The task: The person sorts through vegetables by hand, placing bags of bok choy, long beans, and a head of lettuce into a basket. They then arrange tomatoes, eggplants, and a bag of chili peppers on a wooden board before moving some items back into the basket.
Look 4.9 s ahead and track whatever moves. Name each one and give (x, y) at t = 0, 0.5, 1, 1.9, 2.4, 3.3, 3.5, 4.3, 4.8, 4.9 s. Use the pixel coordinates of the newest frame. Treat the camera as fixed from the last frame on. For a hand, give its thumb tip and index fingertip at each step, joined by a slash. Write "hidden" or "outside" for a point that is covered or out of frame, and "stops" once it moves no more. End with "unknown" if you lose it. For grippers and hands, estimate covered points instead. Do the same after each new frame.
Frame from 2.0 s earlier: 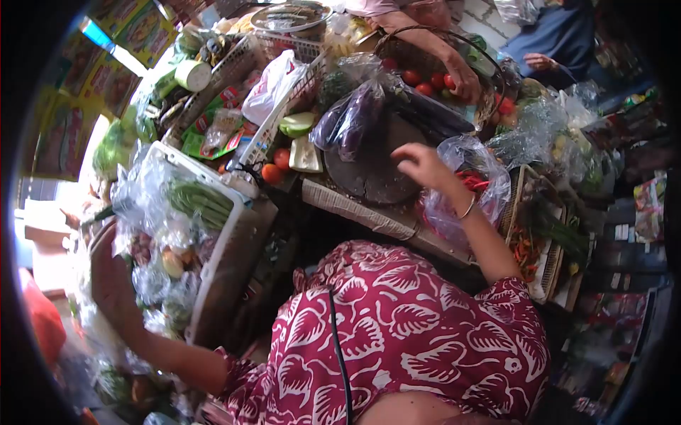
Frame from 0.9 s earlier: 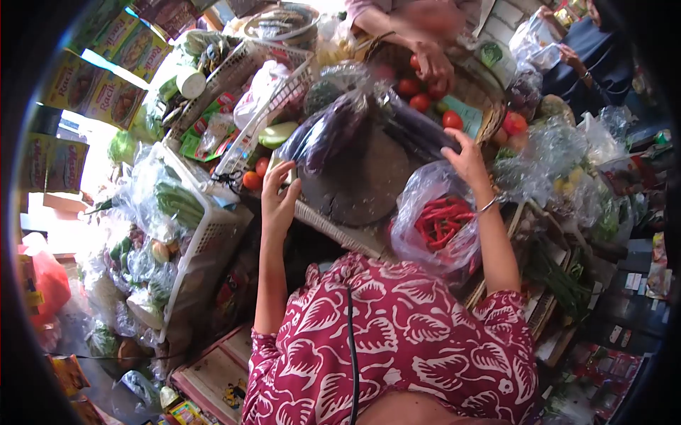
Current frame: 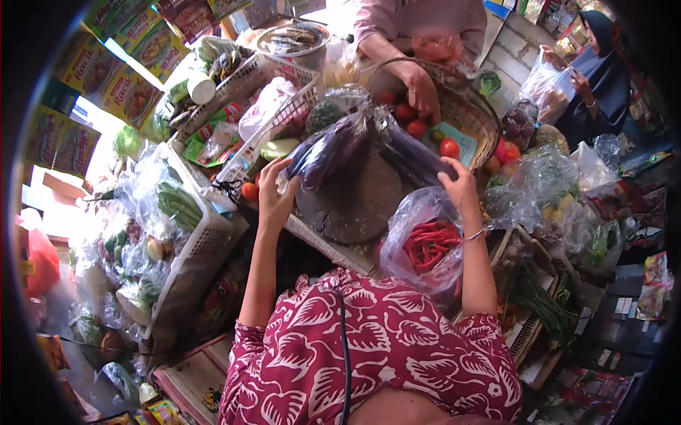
plump bag of purple eggplants: (332, 149) (331, 148) (338, 139) (368, 147) stops
long bag of purple eggplants: (413, 152) (407, 153) (413, 160) (413, 154) (440, 233) (64, 217) (110, 180) hidden hidden hidden
oval red tomato: hidden (365, 139) (365, 139) (365, 139) (365, 139) (365, 139) (365, 139) (365, 139) (365, 139) (407, 165)
left hand: (296, 177)/(289, 158) (312, 167)/(298, 141) (329, 168)/(312, 135) (313, 204)/(305, 184) (331, 244)/(347, 233) (52, 232)/(48, 234) (90, 187)/(91, 186) (79, 237)/(78, 223) (401, 207)/(397, 179) (412, 192)/(402, 160)
right hand: (441, 173)/(444, 157) (432, 167)/(428, 156) (349, 170)/(336, 135) (433, 157)/(432, 138) (482, 221)/(480, 181) (184, 232)/(174, 190) (204, 232)/(197, 188) (433, 173)/(430, 162) (427, 144)/(420, 135) (423, 146)/(417, 135)

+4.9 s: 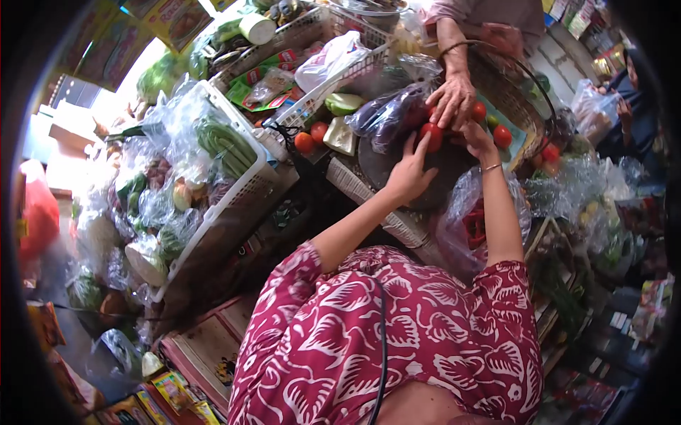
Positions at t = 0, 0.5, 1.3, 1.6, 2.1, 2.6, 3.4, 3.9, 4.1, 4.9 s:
oval red tomato: (430, 137) (409, 155) (402, 161) stops
left hand: (433, 168)/(426, 132) (412, 168)/(412, 140) (398, 192)/(396, 166) (401, 201)/(377, 170) unknown
right hand: (452, 121)/(446, 108) (420, 141)/(420, 123) (430, 160)/(448, 130) (431, 195)/(444, 162) unknown

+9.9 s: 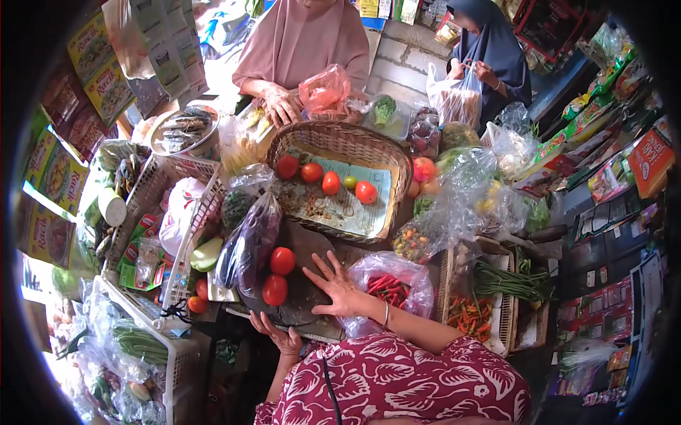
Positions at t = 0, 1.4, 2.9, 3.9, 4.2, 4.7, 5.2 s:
left hand: (294, 324)/(261, 309) (293, 323)/(262, 309) (282, 341)/(263, 316) (334, 335)/(324, 310) (324, 341)/(320, 324) (294, 410)/(296, 403) (287, 415)/(289, 407)
right hand: (316, 309)/(305, 266) (315, 309)/(305, 267) (396, 305)/(390, 290) (455, 271)/(450, 257) (434, 273)/(434, 256) (299, 354)/(291, 348) (291, 329)/(286, 324)

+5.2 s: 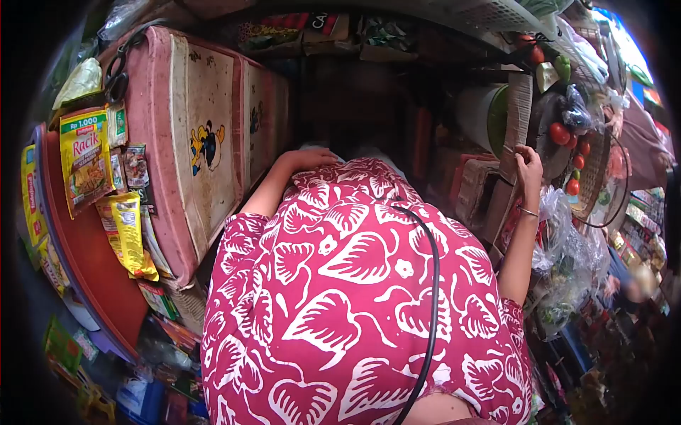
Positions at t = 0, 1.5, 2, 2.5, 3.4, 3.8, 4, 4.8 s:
left hand: (336, 158)/(337, 157) (518, 1)/outside (517, 0)/(503, 2) (529, 9)/(510, 2) (535, 8)/(506, 7) (543, 7)/(521, 6) (552, 10)/(530, 6) (554, 16)/(527, 10)
right hand: (518, 151)/(518, 145) (538, 180)/(537, 169) (538, 184)/(535, 167) (567, 188)/(564, 176) (572, 191)/(568, 178) (577, 192)/(572, 175) (574, 188)/(567, 172) (575, 185)/(567, 173)

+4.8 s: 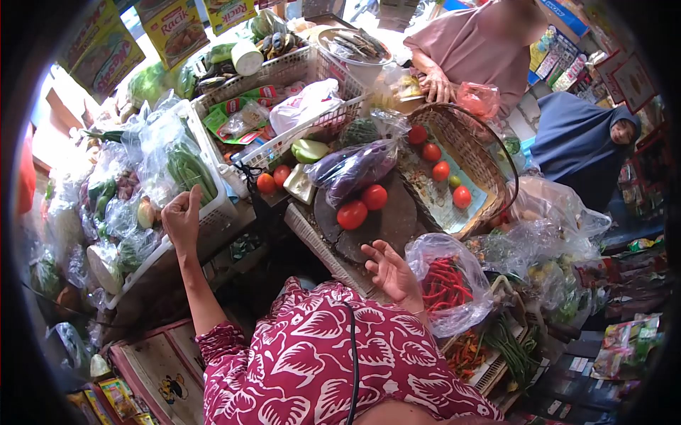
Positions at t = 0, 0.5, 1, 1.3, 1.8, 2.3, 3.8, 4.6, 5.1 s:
left hand: (195, 183)/(194, 199) (197, 183)/(196, 196) (198, 186)/(197, 201) (199, 185)/(196, 200) (198, 184)/(188, 210) (198, 183)/(184, 209) (196, 186)/(171, 177) (196, 182)/(179, 182) (197, 182)/(179, 181)
right hand: (390, 249)/(376, 242) (392, 245)/(377, 238) (394, 246)/(382, 239) (386, 241)/(379, 235) (382, 241)/(377, 236) (368, 245)/(366, 242) stops

